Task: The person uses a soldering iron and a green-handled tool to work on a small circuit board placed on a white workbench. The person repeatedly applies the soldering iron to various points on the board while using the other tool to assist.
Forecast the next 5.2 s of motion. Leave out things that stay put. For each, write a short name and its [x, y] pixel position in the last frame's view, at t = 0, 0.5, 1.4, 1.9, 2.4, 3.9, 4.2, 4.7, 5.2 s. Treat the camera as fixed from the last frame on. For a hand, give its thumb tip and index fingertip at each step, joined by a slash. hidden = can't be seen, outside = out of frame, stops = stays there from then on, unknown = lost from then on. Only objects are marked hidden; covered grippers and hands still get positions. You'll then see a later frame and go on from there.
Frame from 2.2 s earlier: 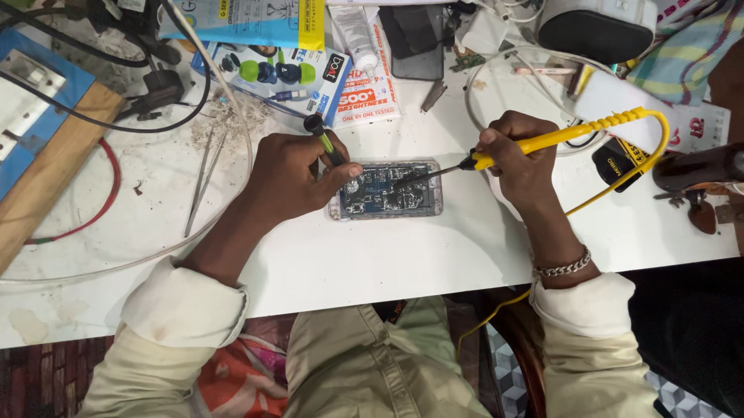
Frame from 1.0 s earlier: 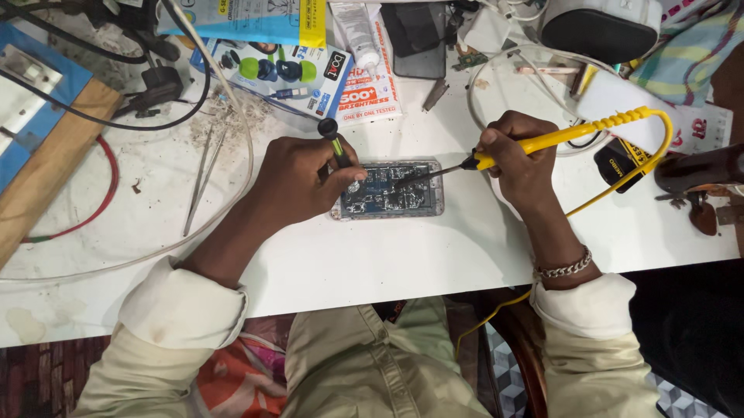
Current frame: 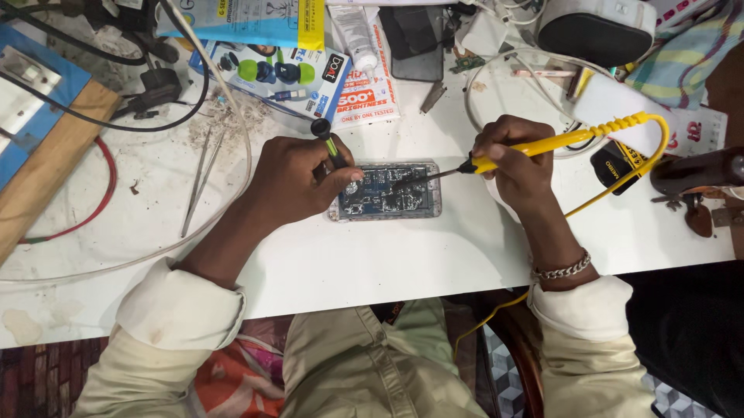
yellow soldering iron: [531, 147] [530, 145] [509, 109] [506, 116] stops
right hand: [494, 152]/[486, 155] [523, 154]/[496, 142] [516, 99]/[571, 51] [502, 109]/[579, 59] [498, 114]/[575, 63] [497, 116]/[578, 61] [495, 118]/[579, 59] [495, 120]/[578, 57] [494, 120]/[572, 58]

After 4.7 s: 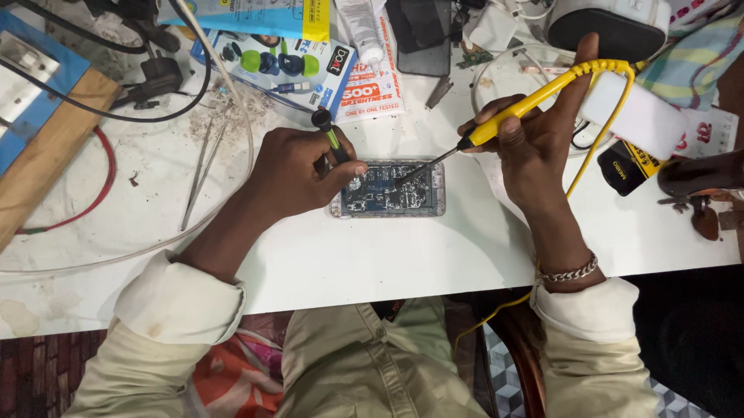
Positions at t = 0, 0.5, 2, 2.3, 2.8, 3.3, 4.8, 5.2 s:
right hand: [503, 117]/[589, 54] [502, 117]/[583, 55] [504, 119]/[581, 55] [505, 123]/[580, 55] [506, 133]/[582, 58] stops

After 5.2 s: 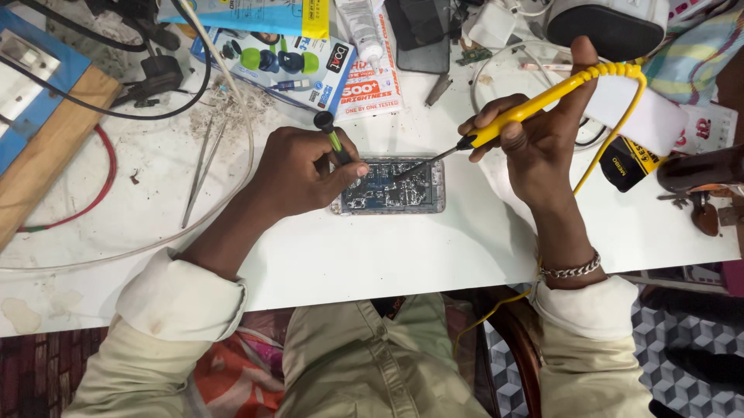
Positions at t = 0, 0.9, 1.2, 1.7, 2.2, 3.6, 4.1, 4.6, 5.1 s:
right hand: [507, 129]/[581, 56] [507, 116]/[570, 56] [508, 116]/[572, 56] [502, 120]/[564, 56] [508, 119]/[574, 55] [515, 120]/[580, 55] stops

